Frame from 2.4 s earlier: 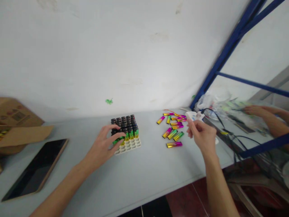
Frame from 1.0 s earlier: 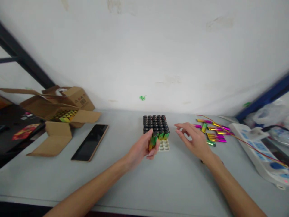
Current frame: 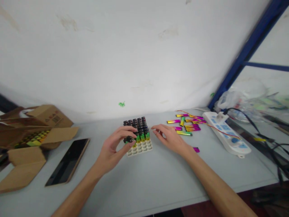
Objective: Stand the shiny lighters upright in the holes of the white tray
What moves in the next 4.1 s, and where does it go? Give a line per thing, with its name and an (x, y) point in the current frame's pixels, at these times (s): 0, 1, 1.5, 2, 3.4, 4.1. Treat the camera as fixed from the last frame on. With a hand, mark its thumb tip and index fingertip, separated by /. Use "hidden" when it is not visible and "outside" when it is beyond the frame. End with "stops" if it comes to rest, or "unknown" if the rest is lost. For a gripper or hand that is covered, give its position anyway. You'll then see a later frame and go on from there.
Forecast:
green and gold lighter: (184, 133) (184, 133) (184, 133) (177, 149) (141, 150) (132, 147)
left hand: (132, 141)/(135, 139) (140, 141)/(141, 137) (132, 141)/(133, 134) (143, 156)/(141, 161) (144, 144)/(147, 153) (136, 139)/(134, 152)
right hand: (155, 133)/(151, 131) (165, 122)/(162, 119) (187, 134)/(185, 132) (181, 140)/(180, 139) (146, 146)/(140, 137) (159, 130)/(156, 127)

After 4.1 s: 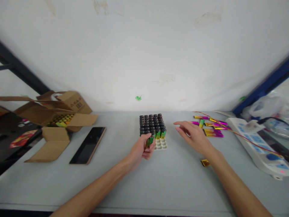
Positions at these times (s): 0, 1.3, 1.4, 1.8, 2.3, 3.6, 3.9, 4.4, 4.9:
green and gold lighter: (149, 142) (151, 137) (151, 136) (155, 135) (155, 138) hidden hidden hidden hidden
green and gold lighter: (201, 124) (201, 124) (201, 124) (201, 124) (201, 124) (146, 129) (146, 133) (151, 141) (154, 139)
left hand: (153, 135)/(150, 148) (162, 136)/(162, 133) (161, 136)/(161, 134) (159, 136)/(165, 133) (148, 131)/(151, 120) (148, 126)/(152, 127) (148, 124)/(150, 139) (156, 134)/(154, 147) (165, 140)/(167, 138)
right hand: (177, 129)/(174, 125) (179, 127)/(175, 127) (180, 127)/(176, 127) (182, 125)/(178, 126) (207, 117)/(204, 120) (168, 133)/(167, 134) (171, 131)/(169, 133) (170, 132)/(168, 134) (174, 128)/(171, 130)

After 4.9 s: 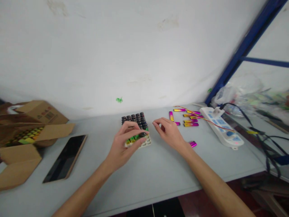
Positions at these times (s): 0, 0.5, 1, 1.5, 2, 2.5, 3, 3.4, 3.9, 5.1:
green and gold lighter: (137, 137) (141, 135) stops
pink and gold lighter: (172, 116) (172, 116) (172, 116) (172, 116) (172, 116) (172, 116) (172, 116) (170, 116) (164, 117) (162, 121)
pink and gold lighter: (175, 124) (175, 124) (175, 124) (175, 124) (175, 124) (175, 124) (175, 124) (175, 124) (166, 122) (163, 124)
pink and gold lighter: (180, 110) (180, 110) (180, 110) (180, 110) (180, 110) (180, 110) (179, 109) (174, 112) hidden hidden
pink and gold lighter: (191, 122) (191, 122) (191, 122) (191, 122) (191, 122) (188, 124) (186, 127) (185, 129) (177, 134) (177, 135)
left hand: (144, 137)/(146, 134) (147, 134)/(151, 128) (148, 135)/(150, 131) (148, 134)/(152, 129) (138, 133)/(139, 121) (134, 133)/(135, 124) (134, 132)/(135, 125) (133, 133)/(135, 125) (133, 132)/(135, 126) (129, 130)/(131, 123)
right hand: (154, 124)/(153, 126) (160, 119)/(158, 122) (161, 118)/(159, 121) (161, 118)/(159, 121) (187, 108)/(186, 106) (179, 117)/(177, 111) (180, 113)/(181, 107) (178, 115)/(175, 111) (169, 121)/(166, 116) unknown

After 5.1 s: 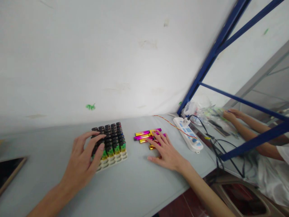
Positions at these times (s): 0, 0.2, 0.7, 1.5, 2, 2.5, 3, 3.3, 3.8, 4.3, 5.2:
pink and gold lighter: (142, 133) (142, 133) (142, 133) (137, 132) (138, 126) (118, 150) (118, 159) (111, 161) (105, 162) (106, 162) (96, 162)
pink and gold lighter: (142, 137) (141, 137) (137, 137) (136, 147) stops
pink and gold lighter: hidden (146, 141) (141, 140) (142, 155) stops
left hand: (101, 146)/(105, 137) (99, 144)/(103, 135) (99, 143)/(103, 136) (96, 143)/(101, 137) (94, 146)/(100, 140) (113, 152)/(116, 154) (125, 159)/(128, 155) (121, 155)/(118, 157) (114, 147)/(110, 168) (113, 148)/(110, 167) (100, 161)/(101, 157)

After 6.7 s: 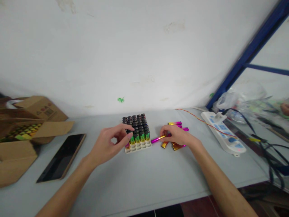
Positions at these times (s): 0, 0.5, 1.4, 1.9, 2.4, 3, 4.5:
pink and gold lighter: (158, 139) (148, 129) (122, 134) (124, 135) (127, 133) (131, 143) hidden
pink and gold lighter: (166, 143) (166, 143) (166, 143) (166, 143) (166, 143) (166, 143) (162, 136)
left hand: (133, 134)/(134, 131) (141, 136)/(140, 131) (124, 120)/(125, 140) (128, 125)/(127, 139) (129, 128)/(133, 127) (133, 143)/(136, 141) (142, 146)/(144, 147)
right hand: (161, 139)/(162, 137) (152, 133)/(154, 132) (154, 126)/(152, 127) (154, 126)/(152, 127) (154, 127)/(152, 129) (156, 126)/(154, 127) (157, 134)/(158, 131)

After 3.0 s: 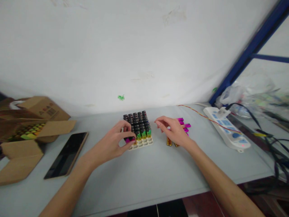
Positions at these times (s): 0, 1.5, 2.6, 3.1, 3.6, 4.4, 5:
pink and gold lighter: (169, 140) (164, 133) (138, 138) (137, 140) (138, 139) (136, 135) (137, 139)
left hand: (135, 140)/(137, 139) (143, 143)/(145, 145) (146, 134)/(141, 140) (144, 137)/(137, 149) (146, 136)/(141, 144) (137, 131)/(139, 125) (139, 138)/(140, 136)
right hand: (157, 123)/(155, 125) (158, 132)/(159, 129) (162, 118)/(166, 127) (162, 124)/(156, 114) (162, 123)/(157, 118) (162, 123)/(159, 121) (164, 122)/(160, 122)

